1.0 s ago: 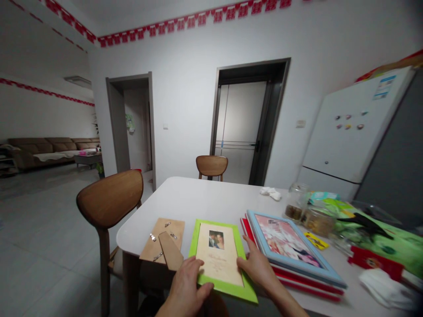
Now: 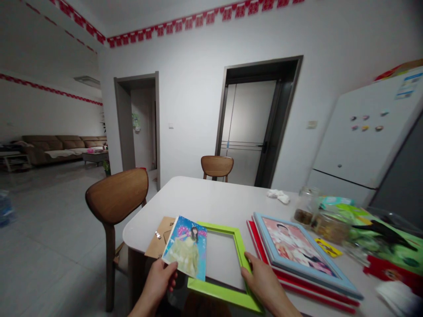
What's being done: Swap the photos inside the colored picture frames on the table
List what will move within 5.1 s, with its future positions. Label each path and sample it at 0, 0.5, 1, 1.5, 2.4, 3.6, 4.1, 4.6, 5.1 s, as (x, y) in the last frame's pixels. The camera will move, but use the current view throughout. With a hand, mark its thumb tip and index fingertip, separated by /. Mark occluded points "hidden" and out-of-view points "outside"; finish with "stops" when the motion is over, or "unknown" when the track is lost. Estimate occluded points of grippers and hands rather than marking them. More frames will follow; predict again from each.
brown backing board with stand: (161, 240) (161, 240) (161, 240) (161, 240) (161, 240) (170, 236) (224, 253) (215, 251) (213, 254)
photo of a girl with beige paper insert: (187, 248) (190, 251) (188, 243) (194, 230) (220, 255) stops
left hand: (180, 259)/(176, 268) (171, 272)/(171, 259) (178, 263)/(191, 248) (182, 236)/(186, 232) (208, 293)/(212, 274) (165, 258)/(167, 243) (219, 281)/(217, 267) (215, 293)/(210, 279) (208, 308)/(203, 282)
right hand: (245, 267)/(244, 253) (244, 269)/(242, 257) (239, 268)/(237, 253) (215, 252)/(210, 247) (232, 245)/(225, 240) (182, 259)/(179, 240) (244, 279)/(236, 264) (233, 279)/(225, 265) (225, 278)/(216, 264)

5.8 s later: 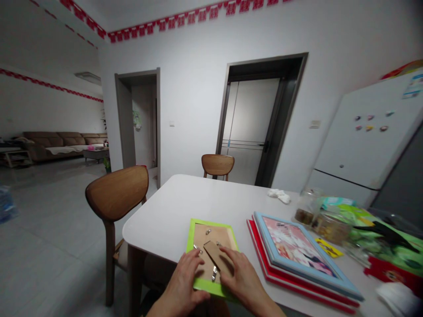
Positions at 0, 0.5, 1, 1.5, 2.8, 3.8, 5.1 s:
green picture frame: (214, 256) (214, 256) (214, 256) (214, 256) (213, 255) (206, 250) (214, 256)
brown backing board with stand: (213, 251) (231, 218) (234, 217) (225, 241) (213, 252) (206, 246) (210, 257)
left hand: (205, 296)/(206, 266) outside/(224, 269) (216, 296)/(213, 266) (215, 304)/(213, 275) (205, 295)/(207, 279) (195, 281)/(201, 260) (203, 292)/(206, 270)
right hand: (227, 271)/(220, 249) (249, 240)/(249, 228) (253, 242)/(253, 230) (248, 255)/(242, 245) (225, 273)/(222, 273) (214, 268)/(209, 270) (202, 247)/(199, 253)

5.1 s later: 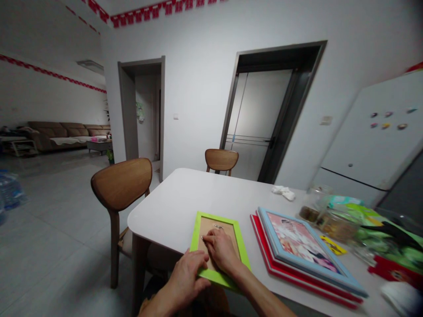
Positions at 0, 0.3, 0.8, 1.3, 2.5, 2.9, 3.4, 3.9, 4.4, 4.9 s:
green picture frame: (219, 248) (220, 249) (221, 252) (221, 252) (218, 257) (219, 260) (222, 255) (260, 228) (316, 235) (287, 229)
photo of a girl with beige paper insert: hidden hidden hidden hidden hidden hidden hidden hidden (312, 233) (284, 228)
stack of blue and red picture frames: (302, 251) (302, 251) (302, 251) (302, 251) (302, 251) (302, 251) (302, 251) (302, 251) (302, 251) (292, 250)
left hand: (207, 282)/(211, 262) (208, 283)/(212, 265) (206, 283)/(211, 261) (206, 283)/(210, 262) (208, 300)/(213, 271) (209, 302)/(215, 272) (224, 284)/(230, 282) (267, 240)/(252, 227) (291, 238)/(282, 221) (265, 235)/(257, 227)
right hand: (206, 240)/(203, 245) (202, 244)/(202, 252) (231, 241)/(226, 240) (234, 240)/(233, 249) (215, 225)/(215, 232) (215, 225)/(217, 228) (226, 222)/(226, 227) (253, 245)/(240, 236) (339, 241)/(327, 232) (310, 247)/(300, 241)

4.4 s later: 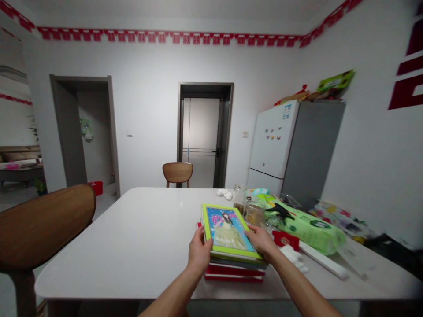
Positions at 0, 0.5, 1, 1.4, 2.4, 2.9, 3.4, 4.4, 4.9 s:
green picture frame: (228, 232) (211, 233) (173, 210) (169, 212) (169, 212) (172, 214) (173, 250) (170, 290) (170, 290)
brown backing board with stand: hidden hidden hidden hidden hidden hidden (171, 248) (164, 283) (164, 283)
photo of a girl with beige paper insert: (227, 231) (211, 232) (174, 210) (170, 212) (170, 212) (171, 212) hidden hidden hidden
stack of blue and red picture frames: (233, 263) (212, 252) (172, 221) (164, 223) stops
left hand: (214, 241)/(208, 226) (197, 244)/(194, 238) (164, 220)/(161, 218) (158, 228)/(151, 220) (149, 208)/(158, 232) (160, 234)/(161, 243) (171, 289)/(173, 256) outside outside
right hand: (245, 231)/(240, 226) (230, 243)/(226, 239) (189, 214)/(190, 212) (189, 215)/(191, 208) (170, 210)/(169, 232) (172, 231)/(167, 226) (185, 235)/(184, 226) (192, 274)/(187, 274) (189, 266)/(185, 266)

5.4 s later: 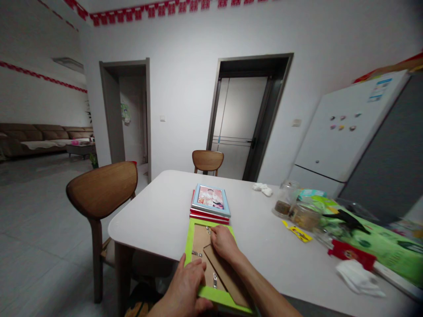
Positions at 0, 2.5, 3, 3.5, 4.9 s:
green picture frame: (214, 262) (215, 256) (213, 256) (212, 255) (210, 252)
white tissue: (359, 277) (334, 268) (336, 280) (339, 304) (330, 270)
left hand: (213, 314)/(208, 284) (204, 299)/(202, 284) (204, 303)/(200, 282) (202, 295)/(201, 284) (200, 292)/(199, 281)
right hand: (215, 232)/(212, 236) (326, 259)/(319, 259) unknown

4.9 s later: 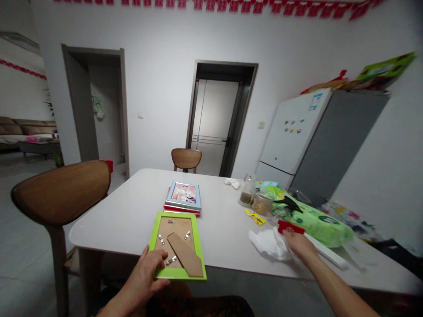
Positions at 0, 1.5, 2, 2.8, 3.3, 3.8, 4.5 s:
green picture frame: (177, 243) (180, 247) (180, 247) (189, 246) (185, 247) (190, 243) (191, 247)
brown backing board with stand: (176, 242) (170, 237) (149, 237) (113, 243) stops
photo of a girl with beige paper insert: hidden hidden (184, 243) (184, 243) (183, 242) (179, 224) (156, 241)
left hand: (166, 281)/(165, 271) (170, 284)/(170, 254) (139, 237)/(139, 228) (163, 258)/(166, 236) (199, 274)/(195, 245) (174, 251)/(182, 224) (135, 263)/(133, 241)
right hand: (281, 221)/(277, 229) (184, 248)/(184, 239) (188, 241)/(189, 233) (205, 244)/(198, 242) (201, 244)/(198, 233) (205, 242)/(202, 236) (209, 245)/(209, 242)

